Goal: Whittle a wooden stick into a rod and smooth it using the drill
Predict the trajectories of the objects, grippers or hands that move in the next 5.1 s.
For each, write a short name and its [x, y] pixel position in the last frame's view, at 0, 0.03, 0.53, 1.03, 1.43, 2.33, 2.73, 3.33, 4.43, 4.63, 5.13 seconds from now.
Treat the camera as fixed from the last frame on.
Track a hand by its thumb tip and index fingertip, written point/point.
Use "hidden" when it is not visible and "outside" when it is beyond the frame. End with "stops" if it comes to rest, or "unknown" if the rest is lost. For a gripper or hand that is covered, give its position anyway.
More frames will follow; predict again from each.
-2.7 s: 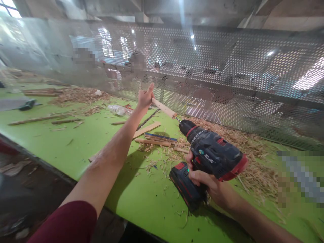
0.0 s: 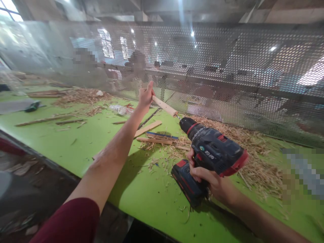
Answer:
left hand: [153, 79]/[153, 95] [153, 79]/[153, 95] [154, 81]/[154, 94] [160, 81]/[157, 96] [162, 81]/[158, 94] [160, 77]/[157, 93] [162, 77]/[159, 94] [161, 81]/[158, 96] stops
right hand: [187, 165]/[191, 165] [187, 165]/[192, 165] [188, 168]/[188, 160] [188, 167]/[187, 160] [188, 167]/[187, 159] [188, 166]/[187, 161] [188, 169]/[189, 163] [188, 168]/[189, 165] [187, 170]/[189, 165] [188, 169]/[191, 167] [188, 168]/[198, 175]

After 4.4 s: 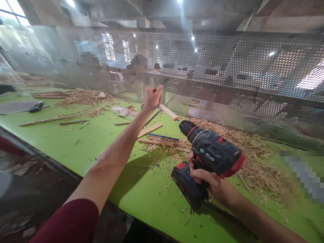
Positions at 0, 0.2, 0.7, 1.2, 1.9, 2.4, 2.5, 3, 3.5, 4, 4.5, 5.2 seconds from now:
left hand: [162, 85]/[161, 99] [163, 85]/[161, 99] [163, 85]/[162, 99] [166, 87]/[163, 100] [170, 88]/[163, 102] [169, 89]/[160, 100] [169, 89]/[160, 101] [169, 91]/[161, 103] [165, 88]/[161, 101] [166, 89]/[163, 102] [164, 88]/[162, 103] [162, 91]/[162, 104]
right hand: [188, 171]/[189, 166] [189, 170]/[191, 169] [188, 169]/[199, 176] [189, 169]/[200, 176] [190, 169]/[190, 166] [190, 169]/[191, 167] [190, 169]/[190, 166] [189, 170]/[192, 168] [189, 169]/[195, 173] [190, 169]/[195, 171] [191, 170]/[193, 170] [191, 169]/[201, 177]

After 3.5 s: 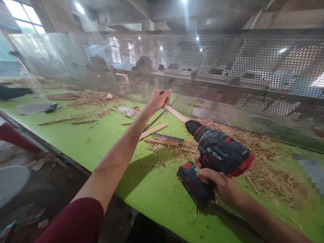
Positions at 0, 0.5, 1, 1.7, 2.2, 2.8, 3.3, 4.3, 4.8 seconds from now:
left hand: [171, 89]/[167, 102] [172, 90]/[169, 103] [170, 89]/[168, 104] [168, 92]/[167, 105] [167, 90]/[166, 103] [168, 89]/[166, 101] [151, 82]/[156, 95] [165, 85]/[164, 98] [161, 82]/[163, 95]
right hand: [196, 169]/[201, 173] [197, 169]/[202, 171] [197, 170]/[200, 171] [198, 169]/[208, 177] [199, 168]/[202, 171] [200, 169]/[206, 173] [200, 170]/[202, 168] [200, 169]/[201, 169] [199, 169]/[199, 166]

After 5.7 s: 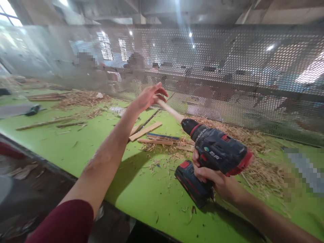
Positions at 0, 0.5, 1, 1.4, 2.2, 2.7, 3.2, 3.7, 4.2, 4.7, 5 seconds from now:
black and red cordless drill: [214, 153] [213, 153] [213, 152] [212, 151] [211, 150] [212, 150] [211, 150] [210, 153] [210, 154] [210, 153] [211, 130]
short pale wooden stick: [170, 110] [170, 112] [170, 110] [170, 111] [171, 111] [171, 113] [175, 114] [174, 116] [168, 112] [140, 119] [150, 134]
left hand: [162, 80]/[166, 94] [166, 85]/[166, 97] [168, 90]/[166, 98] [169, 91]/[164, 102] [167, 85]/[166, 96] [169, 94]/[163, 105] [177, 98]/[165, 112] [172, 97]/[166, 112] [164, 93]/[159, 106] [142, 106]/[137, 118] [160, 122]/[151, 135]
right hand: [193, 168]/[194, 166] [193, 167]/[194, 166] [194, 167]/[195, 166] [194, 167]/[195, 165] [195, 166]/[196, 163] [196, 167]/[199, 165] [196, 167]/[202, 171] [197, 170]/[205, 171] [198, 170]/[201, 168] [194, 166]/[203, 170] [197, 141]/[198, 137]

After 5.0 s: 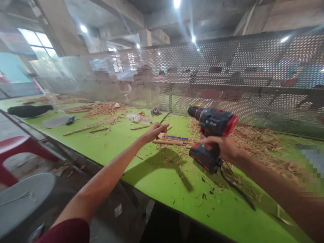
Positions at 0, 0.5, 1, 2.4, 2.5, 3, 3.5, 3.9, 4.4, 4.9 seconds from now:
black and red cordless drill: [213, 128] [182, 107] [182, 112] stops
short pale wooden stick: [163, 135] [178, 142] [176, 145] [210, 150] [213, 151] [214, 152] [213, 152] [218, 155] [215, 157] [214, 156]
slim dark carving knife: hidden hidden hidden [241, 153] [238, 150] [233, 157] [226, 151] [230, 149] [220, 153] [214, 156]
left hand: [171, 125]/[163, 136] [175, 133]/[169, 143] [174, 137]/[166, 142] [216, 160]/[207, 163] [215, 159]/[209, 160] [211, 155]/[208, 156] [210, 156]/[208, 157] [207, 160]/[209, 157] [213, 162]/[215, 158] [216, 162]/[215, 163]
right hand: [202, 139]/[203, 135] [175, 102]/[176, 103] unknown

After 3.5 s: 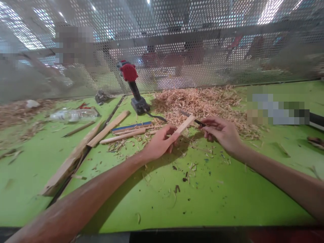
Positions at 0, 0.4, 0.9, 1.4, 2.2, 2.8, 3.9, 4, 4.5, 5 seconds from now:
slim dark carving knife: [196, 121] [199, 117] [189, 125] [183, 133] [184, 132] [193, 121] [198, 125] [199, 124] [216, 122] [199, 116]
thin wooden sliver: hidden hidden hidden hidden hidden hidden hidden hidden [202, 123] [215, 137]
left hand: [180, 133]/[178, 134] [178, 138]/[179, 134] [183, 140]/[184, 135] [186, 139]/[185, 141] [183, 135]/[181, 139] [175, 126]/[173, 129] [175, 127]/[175, 130] [176, 127]/[175, 130] [176, 132]/[175, 129] [179, 132]/[179, 128]
right hand: [203, 128]/[200, 125] [204, 127]/[204, 122] [198, 135]/[196, 132] [192, 144]/[191, 141] [194, 135]/[194, 136] [199, 133]/[192, 126] [200, 130]/[192, 127] [201, 128]/[194, 125] [205, 126]/[211, 127] [201, 128]/[201, 131]

